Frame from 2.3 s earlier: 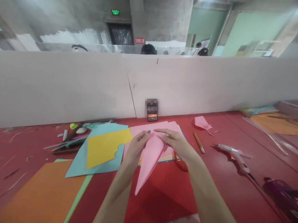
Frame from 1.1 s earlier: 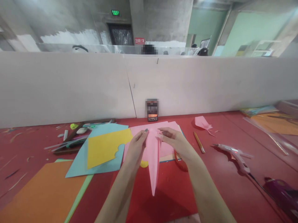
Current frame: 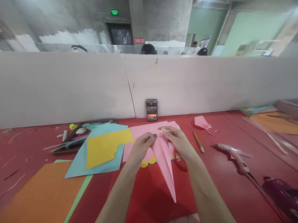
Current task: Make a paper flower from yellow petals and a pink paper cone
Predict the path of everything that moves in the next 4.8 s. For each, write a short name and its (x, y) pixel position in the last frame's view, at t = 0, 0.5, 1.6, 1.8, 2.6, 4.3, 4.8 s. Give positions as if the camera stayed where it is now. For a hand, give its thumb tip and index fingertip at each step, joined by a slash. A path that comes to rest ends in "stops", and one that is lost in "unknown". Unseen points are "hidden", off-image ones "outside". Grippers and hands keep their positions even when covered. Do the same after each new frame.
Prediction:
pink paper cone: (164, 162) (158, 164) (155, 153) (153, 158) (161, 161) (151, 145) (157, 145)
left hand: (156, 136)/(154, 143) (157, 135)/(154, 143) (151, 133)/(149, 139) unknown
right hand: (163, 131)/(158, 131) (160, 135)/(159, 136) (163, 132)/(160, 133) (161, 134)/(158, 136) stops

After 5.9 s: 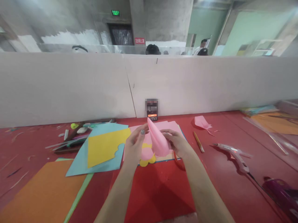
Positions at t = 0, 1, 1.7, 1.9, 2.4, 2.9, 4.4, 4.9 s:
pink paper cone: (158, 140) (156, 146) (152, 142) (150, 141) (147, 140) (147, 142) (150, 141) (155, 150)
pink hot glue gun: (233, 154) (233, 154) (233, 154) (233, 154) (233, 154) (233, 154) (232, 153) (228, 145)
left hand: (144, 130)/(149, 126) (157, 135)/(159, 132) (150, 131)/(152, 127) (148, 130)/(152, 128) (140, 129)/(150, 127) (137, 130)/(151, 128) (147, 129)/(151, 127) (156, 140)/(155, 135)
right hand: (162, 134)/(160, 133) (157, 143)/(155, 143) (153, 143)/(150, 141) (155, 137)/(151, 143) (152, 141)/(148, 138) (152, 145)/(147, 137) (229, 156)/(234, 157) unknown

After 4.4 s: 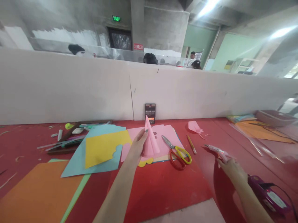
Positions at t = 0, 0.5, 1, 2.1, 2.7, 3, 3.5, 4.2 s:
pink paper cone: (150, 141) (153, 151) (157, 153) (162, 156) (164, 159) (163, 157) (147, 144) (147, 144)
pink hot glue gun: (221, 154) (217, 146) (211, 135) (177, 125) (176, 125) (175, 125) (173, 127) (169, 132)
left hand: (148, 130)/(151, 129) (155, 141)/(153, 137) (160, 142)/(161, 138) (165, 142)/(168, 139) (166, 142)/(168, 140) (166, 141)/(168, 138) (147, 131)/(149, 130) (147, 131)/(148, 128)

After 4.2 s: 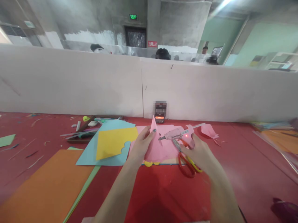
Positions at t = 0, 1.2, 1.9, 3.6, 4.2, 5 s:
pink paper cone: (155, 144) (156, 145) (153, 142) (158, 146) (160, 149) (156, 145)
pink hot glue gun: (181, 134) (181, 135) (180, 139) hidden (233, 170) (233, 170)
left hand: (155, 131)/(157, 127) (157, 131)/(159, 129) (153, 130)/(154, 125) (159, 131)/(160, 127) (161, 134)/(163, 131) (156, 132)/(158, 127)
right hand: (183, 144)/(189, 146) (185, 147)/(187, 146) (187, 153)/(194, 152) unknown

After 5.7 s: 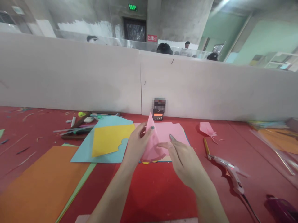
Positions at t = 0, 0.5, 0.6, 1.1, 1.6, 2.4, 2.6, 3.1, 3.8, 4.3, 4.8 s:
pink paper cone: (152, 142) (152, 143) (154, 146) (161, 161) (164, 159) (162, 158) (155, 147) (151, 145) stops
left hand: (153, 128)/(154, 124) (153, 128)/(155, 126) (157, 131)/(158, 130) (170, 144)/(165, 149) (171, 147)/(171, 148) (169, 139)/(168, 144) (157, 129)/(157, 134) (152, 127)/(154, 130) (153, 128)/(154, 130) (152, 127)/(153, 130) (151, 127)/(151, 129)
right hand: (170, 147)/(158, 150) (176, 142)/(165, 149) (179, 135)/(170, 140) (175, 132)/(169, 137) (177, 130)/(171, 133) (173, 132)/(168, 132) (178, 133)/(164, 141) (167, 140)/(156, 146) (166, 141)/(159, 152) (167, 141)/(161, 154) (166, 141)/(162, 154)

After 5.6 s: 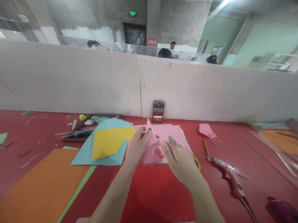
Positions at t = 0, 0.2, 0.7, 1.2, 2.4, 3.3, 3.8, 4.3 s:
pink paper cone: (151, 146) (151, 147) (151, 147) (151, 147) (149, 135) (148, 137) (161, 152) (155, 175)
left hand: (152, 129)/(154, 131) (152, 129)/(153, 131) (152, 129)/(153, 132) (152, 129)/(154, 131) (141, 125)/(146, 122) (143, 125)/(148, 125) (162, 143)/(163, 137) (154, 171)/(154, 154)
right hand: (164, 144)/(159, 154) (163, 145)/(160, 158) (162, 146)/(161, 160) (162, 143)/(158, 151) (164, 144)/(162, 149) (158, 149)/(160, 155) (172, 149)/(168, 148) (172, 173)/(165, 169)

